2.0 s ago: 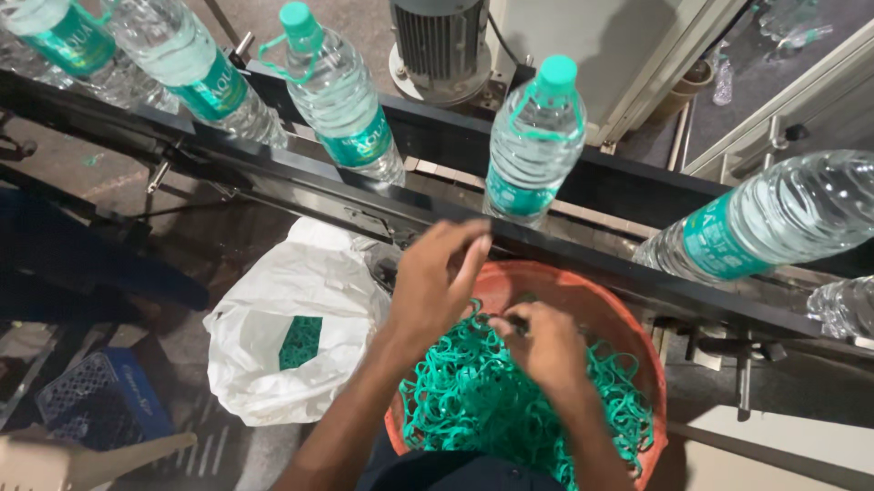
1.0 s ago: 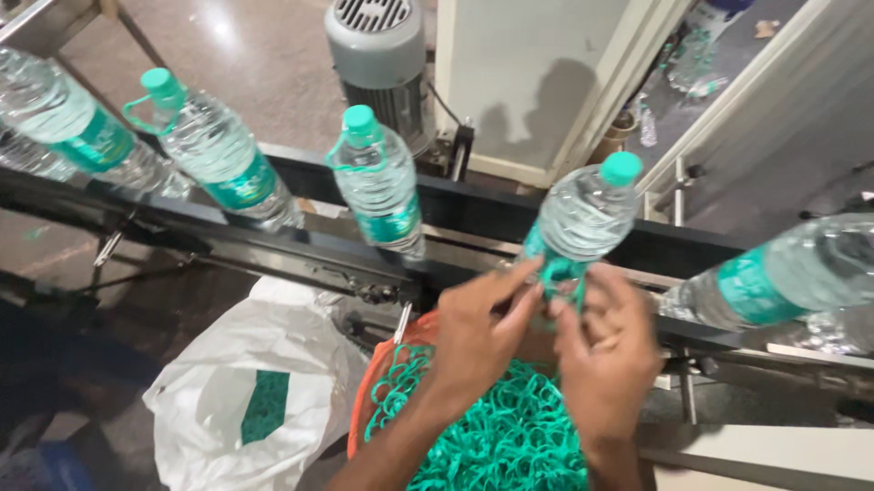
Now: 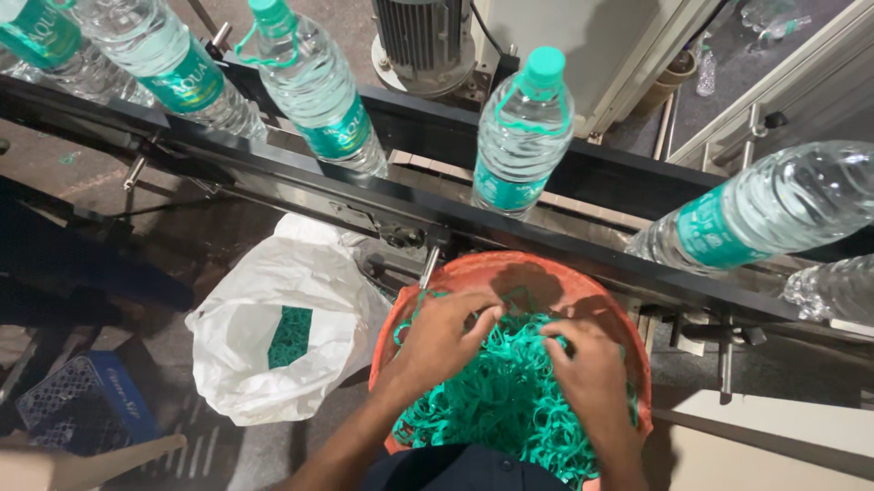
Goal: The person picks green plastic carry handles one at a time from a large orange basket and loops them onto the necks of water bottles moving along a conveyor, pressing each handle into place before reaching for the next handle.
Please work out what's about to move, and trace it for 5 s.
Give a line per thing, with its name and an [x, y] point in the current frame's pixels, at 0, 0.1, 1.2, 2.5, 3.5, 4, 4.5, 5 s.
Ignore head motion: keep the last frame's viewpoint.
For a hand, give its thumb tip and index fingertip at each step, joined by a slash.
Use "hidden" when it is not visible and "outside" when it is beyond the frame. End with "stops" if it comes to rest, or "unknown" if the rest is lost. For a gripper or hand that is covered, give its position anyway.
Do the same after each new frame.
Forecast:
green plastic carry handle: hidden hidden hidden outside [775, 93] stops
green plastic carry handle: hidden hidden hidden hidden [840, 387] outside outside outside
left hand: [497, 315]/[499, 309] [524, 321]/[528, 319] [597, 284]/[597, 271] outside [786, 389]/[794, 369] outside [792, 314]/[778, 289] [766, 437]/[760, 407]
right hand: [546, 342]/[547, 328] [565, 336]/[566, 322] [581, 344]/[589, 327] outside [804, 397]/[794, 387] outside [824, 334]/[833, 317] [794, 366]/[800, 356]

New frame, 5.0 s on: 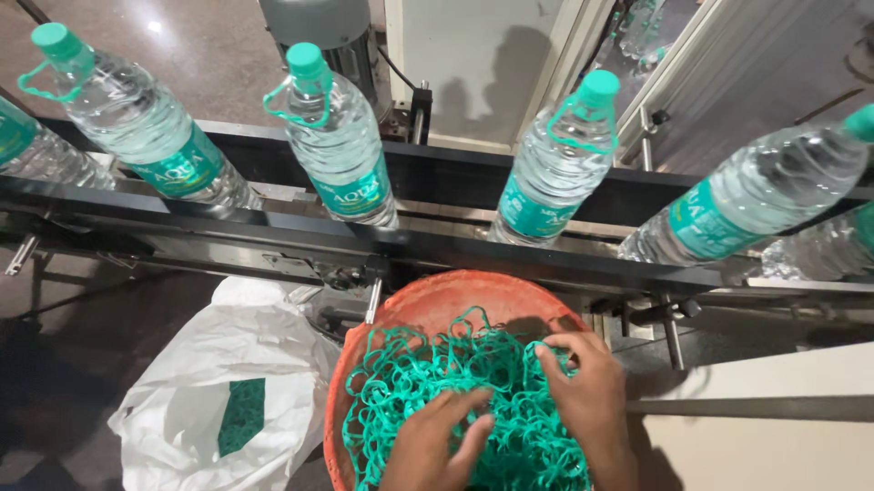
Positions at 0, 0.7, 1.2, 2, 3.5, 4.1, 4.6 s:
green plastic carry handle: [549, 357] outside [810, 116] stops
green plastic carry handle: hidden hidden hidden [745, 343] outside stops
left hand: [487, 423]/[487, 394] [836, 107]/[839, 86] [682, 224]/[672, 199] [680, 317]/[690, 338] [720, 465]/[716, 454] [828, 410]/[823, 400] outside
right hand: [542, 349]/[551, 339] [868, 134]/outside [727, 248]/[736, 232] [754, 355]/[763, 340] [742, 349]/[736, 321] [799, 369]/[807, 359] outside

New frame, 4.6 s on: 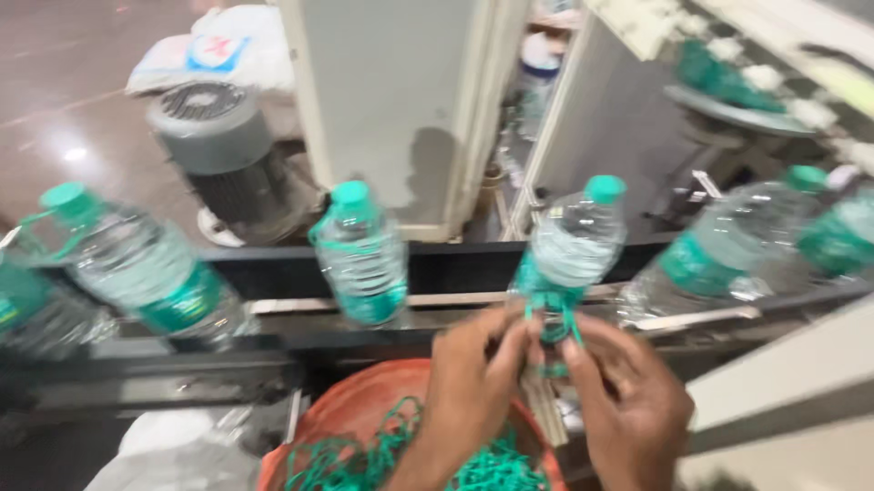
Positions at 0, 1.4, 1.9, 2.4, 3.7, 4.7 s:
green plastic carry handle: [553, 318] [586, 192] [586, 192] [586, 192] [586, 192] hidden
green plastic carry handle: hidden [560, 396] [790, 325] [872, 153] [862, 158] [862, 158]
green plastic carry handle: hidden hidden hidden hidden [868, 359] [867, 140]
left hand: [527, 329]/[535, 319] [541, 448]/[540, 435] [732, 303]/[729, 297] [787, 150]/[778, 136] [820, 355]/[814, 341] [819, 331]/[783, 298]
right hand: [569, 350]/[577, 324] [578, 409]/[579, 397] [755, 348]/[759, 318] [799, 163]/[807, 141] [849, 343]/[850, 323] [847, 321]/[841, 305]

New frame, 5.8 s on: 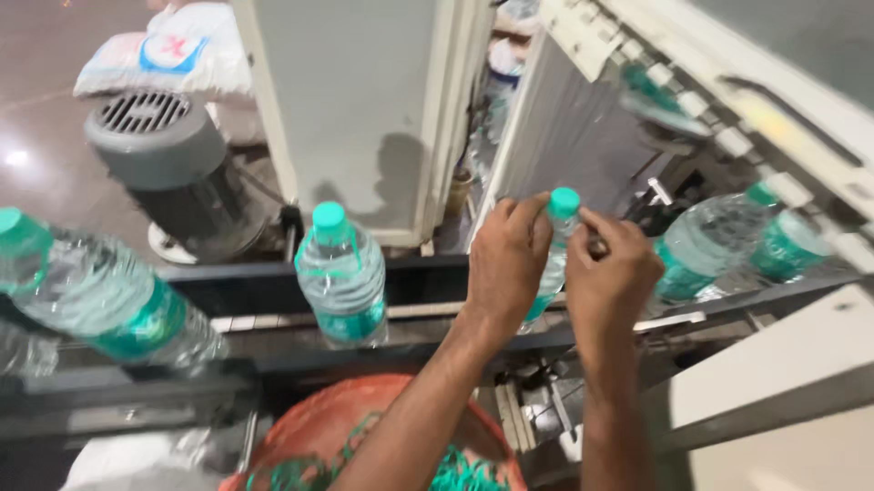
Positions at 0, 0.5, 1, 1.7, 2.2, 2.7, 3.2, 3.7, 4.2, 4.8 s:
green plastic carry handle: [563, 224] [445, 191] [445, 191] [445, 191] [445, 191] [445, 191] [445, 191] [445, 191] [445, 191] hidden
green plastic carry handle: hidden hidden [448, 411] [514, 385] [619, 325] [636, 183] [595, 131] stops
green plastic carry handle: hidden hidden hidden [472, 392] [581, 324] [633, 189] [668, 229] [779, 198] [729, 110] [707, 119]
left hand: [548, 213]/[550, 186] [397, 402]/[397, 384] [410, 423]/[407, 405] [483, 400]/[485, 381] [616, 314]/[610, 300] [628, 188]/[630, 152] [669, 217]/[651, 188] [773, 187]/[777, 180] [728, 112]/[714, 102] [663, 157]/[651, 134]
right hand: [584, 221]/[590, 203] [458, 426]/[458, 404] [467, 399]/[464, 382] [544, 389]/[544, 374] [648, 325]/[637, 298] [660, 176]/[664, 163] [662, 258]/[655, 238] [771, 218]/[766, 203] [726, 135]/[729, 121] [684, 180]/[686, 167]

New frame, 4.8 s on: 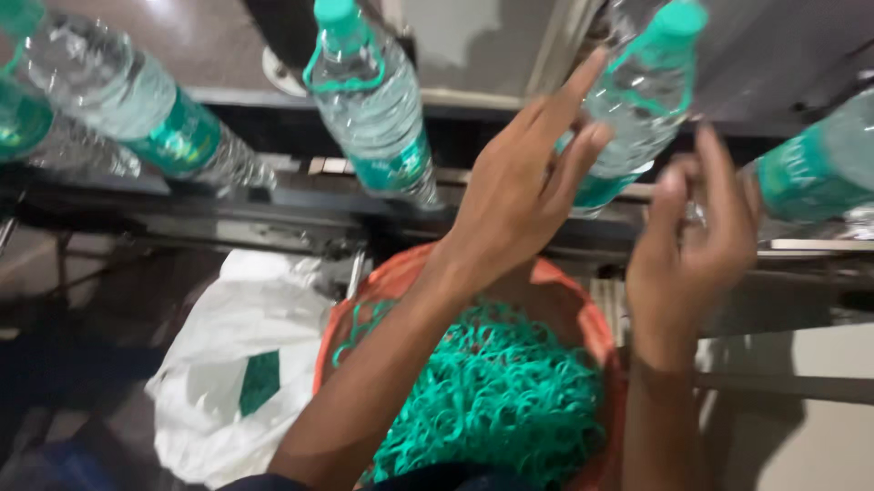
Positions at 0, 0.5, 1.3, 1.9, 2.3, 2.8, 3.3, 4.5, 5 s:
green plastic carry handle: hidden hidden outside [859, 91] [565, 92] stops
green plastic carry handle: hidden hidden hidden hidden hidden [683, 339] [826, 272] outside outside
green plastic carry handle: hidden hidden hidden hidden hidden hidden hidden [649, 306] [842, 230]
left hand: [581, 147]/[579, 86] [466, 367]/[474, 354] outside [799, 99]/[801, 85] [754, 168]/[754, 126] [633, 359]/[626, 344] [740, 276]/[748, 266] [691, 283]/[689, 267] outside
right hand: [651, 195]/[669, 169] [538, 330]/[544, 317] outside [854, 108]/[873, 83] [678, 332]/[688, 321] [677, 349]/[677, 343] [784, 315]/[806, 288] [718, 305]/[717, 289] outside

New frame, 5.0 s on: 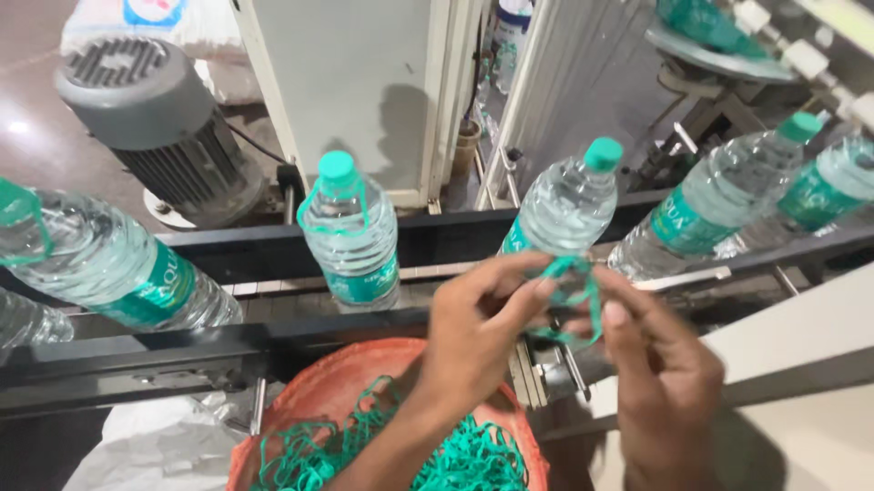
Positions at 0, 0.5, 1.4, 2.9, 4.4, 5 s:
green plastic carry handle: [568, 300] [580, 162] [470, 170] [470, 170] hidden hidden
left hand: [544, 292]/[547, 270] [560, 180]/[550, 139] [496, 430]/[507, 418] [466, 351]/[459, 328] [572, 286]/[559, 252] [542, 448]/[537, 436]
right hand: [599, 315]/[605, 277] [603, 195]/[605, 187] [524, 455]/[516, 417] [524, 377]/[518, 358] [617, 305]/[620, 290] [570, 413]/[572, 401]

